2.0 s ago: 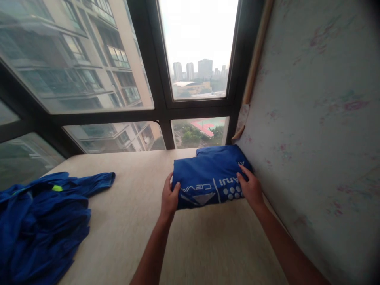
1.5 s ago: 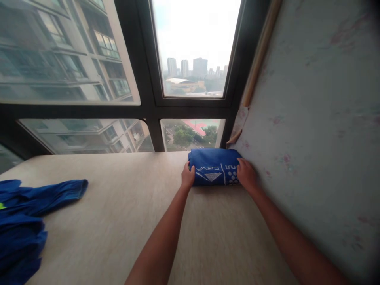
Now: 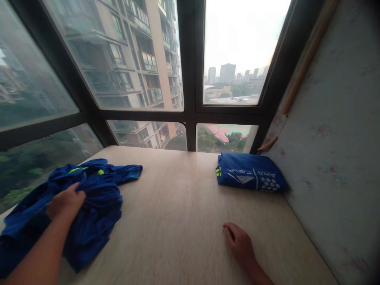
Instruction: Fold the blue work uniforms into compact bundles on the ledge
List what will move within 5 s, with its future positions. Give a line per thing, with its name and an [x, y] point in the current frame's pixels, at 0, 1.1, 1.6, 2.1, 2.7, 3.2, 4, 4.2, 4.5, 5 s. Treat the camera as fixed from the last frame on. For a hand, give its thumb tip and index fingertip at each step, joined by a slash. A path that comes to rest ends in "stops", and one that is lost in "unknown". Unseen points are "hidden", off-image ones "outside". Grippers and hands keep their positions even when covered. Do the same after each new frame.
blue work jacket with neon stripes: [86, 206] [199, 223] [198, 242] [199, 248] [198, 256] [196, 251] [206, 262] [207, 260] [204, 257] [204, 256]
left hand: [86, 190]/[78, 183] [144, 175]/[147, 166] [179, 228]/[181, 215] [165, 235]/[165, 231] [200, 218]/[203, 205] [196, 210]/[192, 204] [202, 215]/[202, 214] [211, 209]/[209, 204] [201, 209]/[205, 199] [204, 203]/[205, 198]

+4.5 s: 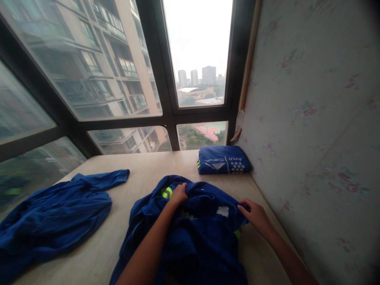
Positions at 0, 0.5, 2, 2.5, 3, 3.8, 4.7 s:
blue work jacket with neon stripes: [187, 231] [187, 230] [18, 197] [167, 212] [166, 217] [172, 206] [173, 207]

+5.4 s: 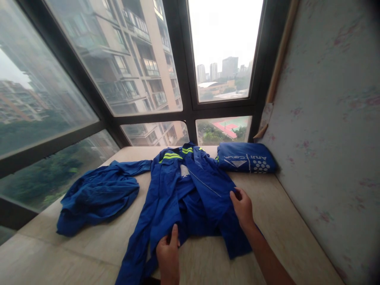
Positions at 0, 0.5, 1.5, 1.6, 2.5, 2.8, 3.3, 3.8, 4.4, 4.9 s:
right hand: [230, 192]/[230, 190] [202, 219]/[199, 218] [201, 224]/[196, 220] [201, 225]/[196, 220] [201, 226]/[198, 224] [200, 225]/[197, 228] [201, 221]/[199, 226] [201, 220]/[203, 227] [199, 215]/[199, 213] [202, 211]/[200, 209]

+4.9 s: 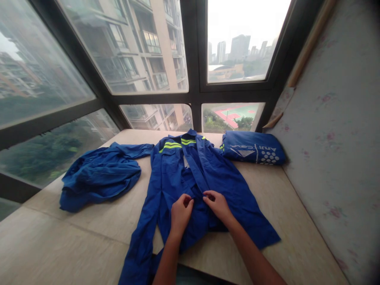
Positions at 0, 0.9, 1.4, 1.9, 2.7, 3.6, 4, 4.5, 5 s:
left hand: [192, 199]/[192, 201] [200, 204]/[201, 205] stops
right hand: [205, 197]/[203, 195] [206, 206]/[201, 203] [205, 209]/[201, 205] [206, 208]/[202, 204] [207, 203]/[203, 201] [201, 202]/[200, 204] [204, 200]/[201, 203] [202, 204]/[198, 205] [205, 203]/[201, 206]

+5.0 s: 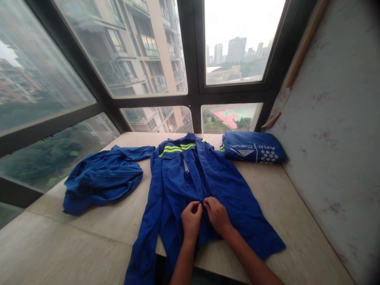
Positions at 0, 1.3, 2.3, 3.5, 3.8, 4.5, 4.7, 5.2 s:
left hand: [201, 204]/[202, 204] [188, 190]/[188, 190] [196, 185]/[196, 185] [193, 184]/[193, 185] stops
right hand: [207, 203]/[204, 206] [207, 205]/[204, 208] [201, 180]/[198, 178] [198, 191]/[192, 186] [199, 189]/[194, 185] [199, 189]/[195, 186] stops

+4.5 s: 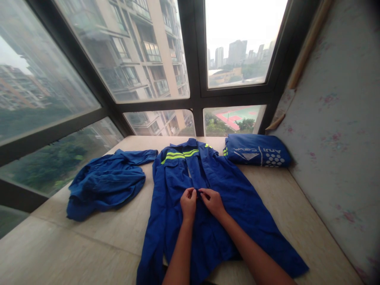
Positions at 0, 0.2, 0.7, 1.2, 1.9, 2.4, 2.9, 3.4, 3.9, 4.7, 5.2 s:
left hand: [196, 189]/[195, 189] [196, 189]/[196, 190] [197, 189]/[196, 190] [197, 191]/[196, 190] [197, 191]/[197, 190] [194, 187]/[196, 182] [186, 186]/[187, 185] [187, 180]/[187, 180] [193, 180]/[193, 180] stops
right hand: [203, 194]/[198, 191] [203, 194]/[198, 191] [200, 194]/[197, 194] [201, 188]/[199, 191] [202, 189]/[199, 191] [203, 194]/[200, 187] [205, 201]/[202, 195] [194, 183]/[192, 181] [203, 180]/[200, 177] [197, 184]/[193, 178] [197, 185]/[194, 180]

